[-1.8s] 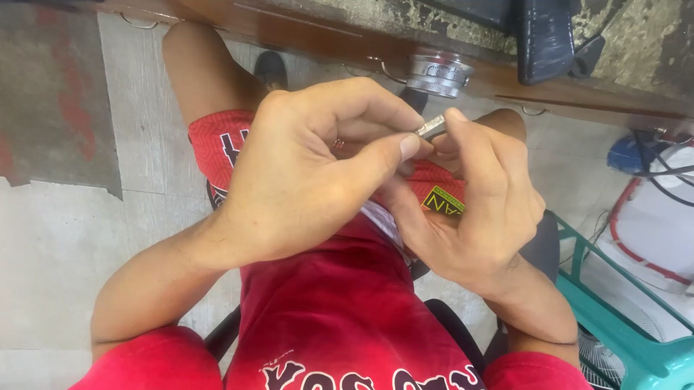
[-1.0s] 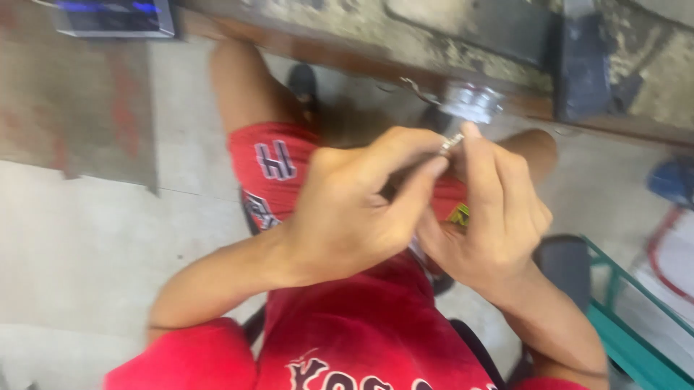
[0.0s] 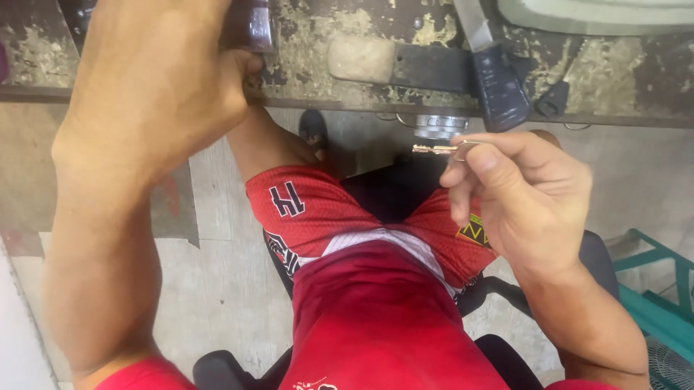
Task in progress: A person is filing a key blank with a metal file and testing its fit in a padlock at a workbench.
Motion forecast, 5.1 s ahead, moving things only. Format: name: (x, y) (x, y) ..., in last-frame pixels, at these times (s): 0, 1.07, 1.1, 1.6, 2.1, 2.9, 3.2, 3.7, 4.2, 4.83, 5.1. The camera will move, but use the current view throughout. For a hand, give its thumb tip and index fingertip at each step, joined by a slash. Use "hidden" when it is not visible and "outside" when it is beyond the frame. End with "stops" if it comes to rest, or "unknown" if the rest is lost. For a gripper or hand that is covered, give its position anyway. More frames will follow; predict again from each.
silver key blank: (445, 149) (420, 229) (419, 230) (401, 238) (385, 226) (376, 217) (378, 214) (383, 208) (398, 241) (403, 234) (388, 227)
metal padlock: (256, 26) (379, 231) (380, 231) (374, 226) (368, 224) (364, 213) (368, 208) (360, 209) (383, 234) (382, 231) (374, 225)
left hand: (235, 56)/(219, 8) (411, 212)/(394, 212) (411, 212)/(396, 210) (404, 212)/(393, 211) (371, 214)/(359, 212) (359, 218)/(360, 197) (360, 195)/(356, 184) (380, 216)/(365, 211) (411, 209)/(392, 214) (402, 201)/(385, 205) (375, 220)/(373, 214)
right hand: (480, 154)/(463, 146) (443, 231)/(441, 223) (441, 235)/(438, 227) (411, 240)/(420, 233) (388, 225)/(394, 215) (387, 215)/(392, 221) (386, 200)/(385, 233) (385, 224)/(385, 192) (389, 254)/(406, 229) (393, 246)/(407, 221) (407, 226)/(395, 221)

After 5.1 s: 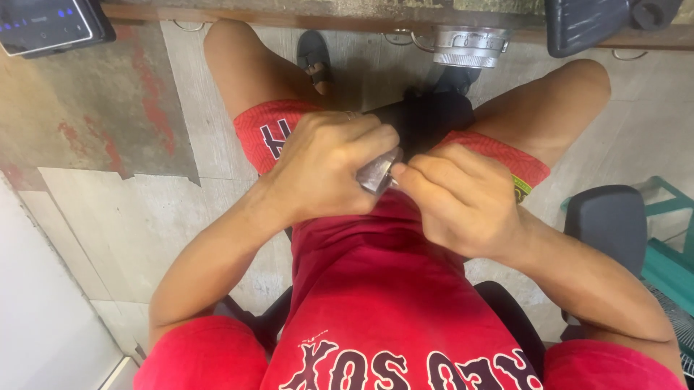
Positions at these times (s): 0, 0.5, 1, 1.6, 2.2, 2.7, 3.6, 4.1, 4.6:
silver key blank: (393, 178) (407, 162) (411, 151) (385, 163) (387, 159) (380, 189) (477, 153) (502, 126) (516, 120)
metal padlock: (376, 173) (390, 157) (392, 154) (371, 159) (374, 160) (365, 194) (272, 157) (371, 157) (372, 160)
left hand: (377, 167)/(375, 160) (381, 130)/(379, 122) (371, 116)/(379, 119) (347, 171)/(353, 158) (347, 167)/(354, 150) (346, 204)/(346, 204) (277, 171)/(278, 165) (375, 177)/(381, 161) (380, 175)/(385, 162)
right hand: (416, 178)/(401, 170) (419, 148)/(426, 183) (410, 160)/(412, 159) (415, 166)/(396, 156) (401, 160)/(402, 160) (385, 198)/(392, 206) (495, 161)/(479, 175) (517, 147)/(490, 159) (527, 141)/(493, 145)

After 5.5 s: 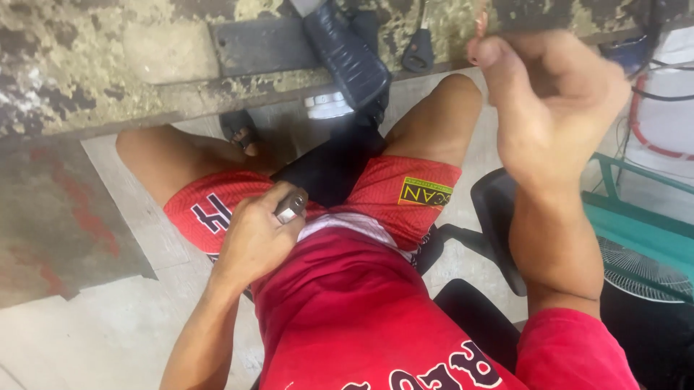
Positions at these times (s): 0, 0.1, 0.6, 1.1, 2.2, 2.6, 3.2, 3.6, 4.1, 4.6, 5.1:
silver key blank: (480, 29) (469, 23) (476, 23) (476, 23) (476, 23) (476, 23) (476, 23) (476, 23) (476, 23) (476, 23) (466, 50)
metal padlock: (290, 207) (291, 206) (290, 205) (316, 225) (332, 210) (281, 204) (326, 245) (330, 247) (337, 222) (335, 204) (339, 196)
key with black plastic head: (419, 47) (419, 47) (425, 48) (354, 227) (381, 210) (390, 205) (388, 219) (380, 217) outside (514, 21) (514, 21)
left hand: (294, 221)/(303, 206) (295, 219)/(306, 204) (295, 216)/(303, 204) (312, 217)/(324, 214) (325, 212)/(320, 197) (273, 211)/(279, 200) (355, 232)/(352, 221) (367, 237)/(362, 225) (355, 218)/(352, 213) (349, 202)/(350, 199) (357, 196)/(356, 192)
right hand: (488, 39)/(484, 47) (483, 35)/(487, 50) (433, 80)/(415, 52) (381, 240)/(369, 231) (350, 199)/(345, 203) (391, 215)/(409, 210) (402, 220)/(400, 232) (390, 231)/(397, 227) outside/(539, 13) (506, 79)/outside (487, 79)/(472, 80)

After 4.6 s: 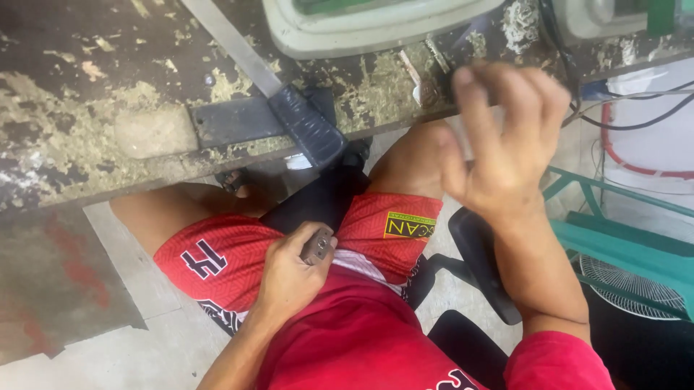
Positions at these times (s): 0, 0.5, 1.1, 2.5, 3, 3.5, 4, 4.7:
silver key blank: (415, 81) (414, 111) (359, 253) (343, 263) (340, 270) (330, 270) (317, 274) (329, 262)
metal padlock: (317, 246) (321, 238) (337, 242) (327, 253) (328, 256) (323, 260) (311, 264) (322, 261)
left hand: (331, 243)/(331, 240) (338, 236)/(337, 233) (370, 223)/(359, 219) (359, 224)/(337, 228) (360, 224)/(340, 235) (346, 226)/(332, 239) (337, 232)/(319, 241) (335, 253)/(325, 246)
right hand: (444, 137)/(462, 73) (431, 136)/(422, 135) (382, 260)/(377, 261) (350, 272)/(362, 264) (364, 276)/(358, 279) (345, 280)/(347, 279) (336, 281)/(333, 283) (341, 269)/(338, 261)

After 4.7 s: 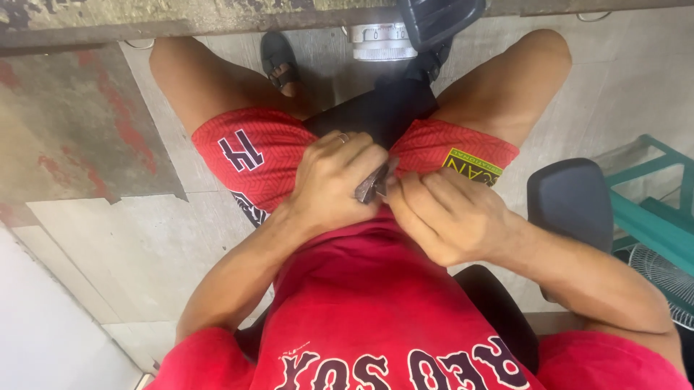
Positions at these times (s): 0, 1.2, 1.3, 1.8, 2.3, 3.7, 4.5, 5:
silver key blank: (384, 190) hidden hidden hidden hidden (474, 150) (386, 180) (380, 195)
metal padlock: (372, 184) (365, 165) (365, 161) (351, 161) (310, 185) outside stops
left hand: (389, 179)/(379, 168) (362, 140)/(355, 141) (366, 141)/(359, 139) (365, 176)/(355, 166) (311, 202)/(323, 185) unknown
right hand: (399, 202)/(395, 190) (377, 154)/(374, 177) (376, 152)/(375, 176) (377, 180)/(374, 171) (415, 218)/(411, 216) (494, 158)/(478, 146) (399, 193)/(407, 173) (391, 207)/(406, 189)

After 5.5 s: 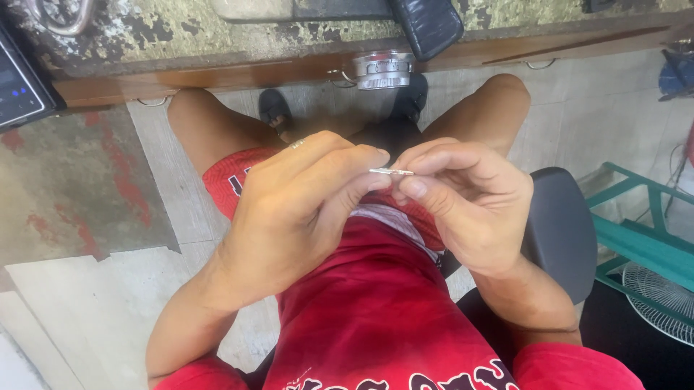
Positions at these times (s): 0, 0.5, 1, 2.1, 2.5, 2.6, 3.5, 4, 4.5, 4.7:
silver key blank: (391, 171) (386, 164) outside (270, 19) (271, 19) (272, 19) (276, 19) (284, 30) (285, 34) (282, 28)
flat metal file with black handle: (427, 24) (427, 24) outside (410, 100) (403, 116) (408, 117) (408, 118) (410, 122) (412, 131) (414, 133)
left hand: (377, 175)/(379, 163) (368, 164)/(368, 153) (206, 9)/(249, 5) (194, 57)/(195, 13) unknown
right hand: (405, 189)/(414, 172) (400, 179)/(406, 163) (403, 23)/outside (387, 102)/(402, 72) (385, 123)/(390, 107) (389, 124)/(399, 91) (394, 134)/(399, 95) (398, 130)/(403, 95) (401, 135)/(404, 100) (406, 138)/(409, 102)

